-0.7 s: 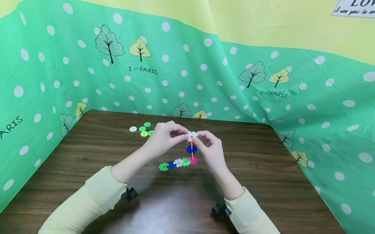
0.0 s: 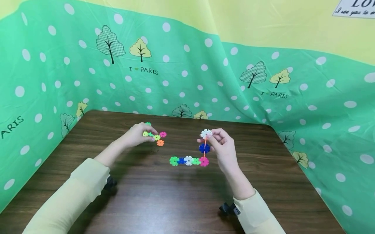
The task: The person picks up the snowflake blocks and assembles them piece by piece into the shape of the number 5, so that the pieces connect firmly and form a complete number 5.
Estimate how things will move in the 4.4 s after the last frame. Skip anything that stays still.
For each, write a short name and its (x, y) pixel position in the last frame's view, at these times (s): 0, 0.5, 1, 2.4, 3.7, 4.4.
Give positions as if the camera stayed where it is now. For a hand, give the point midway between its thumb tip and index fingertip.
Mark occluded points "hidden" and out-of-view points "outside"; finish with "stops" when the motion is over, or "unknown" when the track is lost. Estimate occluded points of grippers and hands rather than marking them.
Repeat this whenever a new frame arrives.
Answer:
multicolored snowflake block assembly: (197, 155) (200, 157) (199, 156) (193, 151) (188, 151) (192, 153)
brown snowflake block: hidden (154, 148) (155, 149) (180, 136) (189, 139) (191, 135)
left hand: (161, 138) (160, 148) (160, 149) (185, 133) (193, 135) (178, 131)
right hand: (213, 135) (213, 135) (212, 135) (205, 135) (200, 137) (206, 135)

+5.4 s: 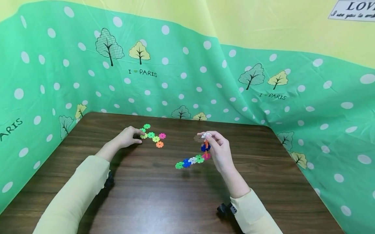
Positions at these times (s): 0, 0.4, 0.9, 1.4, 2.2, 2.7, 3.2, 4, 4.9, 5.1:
multicolored snowflake block assembly: (199, 155) (197, 154) (198, 153) (197, 153) (195, 153) (192, 154) (191, 155) (193, 159) (199, 154) (200, 154)
yellow snowflake block: (144, 136) (143, 139) (142, 140) (146, 134) (165, 130) (179, 135) (185, 138) (186, 141) (194, 135) (195, 135)
left hand: (148, 138) (148, 139) (146, 141) (150, 133) (169, 130) (183, 135) (189, 137) (191, 140) (173, 134) (170, 136)
right hand: (211, 136) (205, 137) (206, 138) (206, 139) (204, 137) (201, 137) (199, 138) (199, 141) (209, 136) (210, 136)

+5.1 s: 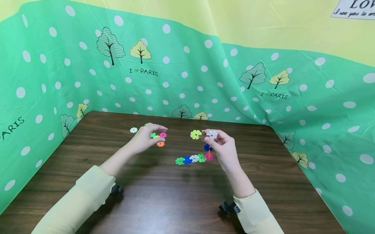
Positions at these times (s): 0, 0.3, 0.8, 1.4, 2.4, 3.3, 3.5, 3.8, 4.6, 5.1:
multicolored snowflake block assembly: (201, 153) (202, 153) (201, 152) (202, 153) (201, 154) (202, 162) (202, 161) (201, 163) (203, 158) (200, 163)
yellow snowflake block: (196, 135) (196, 134) (196, 134) (197, 135) (198, 134) (199, 138) (198, 139) (199, 138) (201, 142) (197, 144)
orange snowflake block: (161, 144) (161, 144) (161, 144) (160, 147) (166, 133) (180, 136) (180, 137) (181, 137) (181, 137) (187, 136)
left hand: (171, 135) (168, 139) (166, 145) (165, 149) (170, 134) (183, 137) (183, 138) (184, 138) (185, 138) (190, 137)
right hand: (211, 135) (211, 135) (211, 135) (211, 136) (212, 137) (208, 140) (208, 140) (209, 143) (209, 143) (205, 141)

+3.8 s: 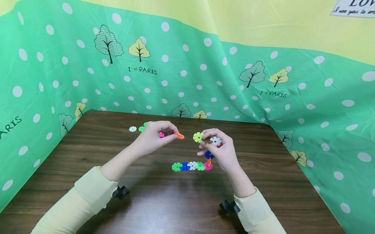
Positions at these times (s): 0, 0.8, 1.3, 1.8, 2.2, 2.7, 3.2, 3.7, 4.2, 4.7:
multicolored snowflake block assembly: (200, 162) (203, 157) (199, 162) (199, 167) (199, 168) (198, 169) (198, 170) (201, 169) stops
yellow snowflake block: (198, 137) (200, 141) (197, 143) (195, 145) (194, 146) (193, 146) stops
orange snowflake block: (180, 136) (181, 137) (186, 136) (190, 138) (189, 138) (189, 140) (189, 141) (188, 145) stops
left hand: (183, 137) (184, 138) (189, 136) (193, 137) (193, 138) (193, 139) (193, 141) stops
right hand: (208, 142) (209, 142) (204, 141) (202, 141) (201, 141) (200, 142) stops

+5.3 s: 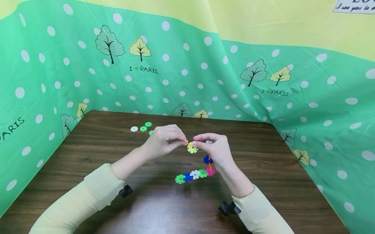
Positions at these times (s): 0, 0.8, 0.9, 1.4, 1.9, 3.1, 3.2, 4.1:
multicolored snowflake block assembly: (202, 167) (199, 167) (196, 167) (200, 137) (209, 123) (199, 114) (197, 113) (190, 114)
brown snowflake block: hidden hidden hidden (189, 124) (192, 124) (186, 132) (187, 133) (182, 131)
yellow snowflake block: (193, 148) (192, 147) (191, 146) (184, 129) (188, 132) (193, 137) (193, 137) (190, 133)
orange snowflake block: (187, 144) (190, 143) (190, 142) (179, 130) (182, 137) (195, 145) (197, 145) (194, 141)
left hand: (192, 145) (194, 144) (193, 143) (183, 131) (188, 136) (185, 129) (185, 131) (180, 130)
right hand: (199, 141) (199, 139) (200, 137) (207, 138) (198, 132) (200, 137) (201, 136) (203, 139)

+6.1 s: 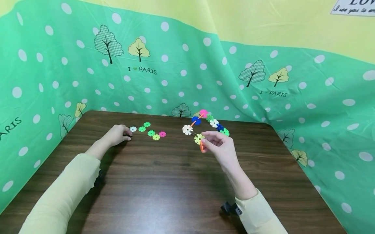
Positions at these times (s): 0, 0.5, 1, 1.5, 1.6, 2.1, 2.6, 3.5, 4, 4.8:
multicolored snowflake block assembly: (204, 123) (199, 128) (199, 128) (201, 126) (201, 126) (193, 144) (186, 152) (187, 154) (194, 158) (194, 165)
yellow snowflake block: (199, 138) (197, 140) (196, 140) (197, 139) (197, 139) (192, 150) (187, 155) (193, 151) (196, 149) (195, 156)
orange snowflake block: (202, 148) (200, 148) (199, 148) (199, 147) (199, 148) (197, 152) (192, 154) (196, 145) (196, 141) (192, 149)
brown snowflake block: (131, 136) (130, 137) (147, 129) (168, 130) (170, 131) (171, 140) (171, 149) (184, 133) (192, 124) (194, 136)
left hand: (135, 138) (136, 140) (153, 131) (174, 131) (175, 132) (176, 140) (175, 150) (189, 132) (198, 122) (200, 133)
right hand: (207, 138) (205, 141) (204, 142) (205, 142) (205, 142) (200, 148) (196, 156) (201, 146) (204, 142) (200, 146)

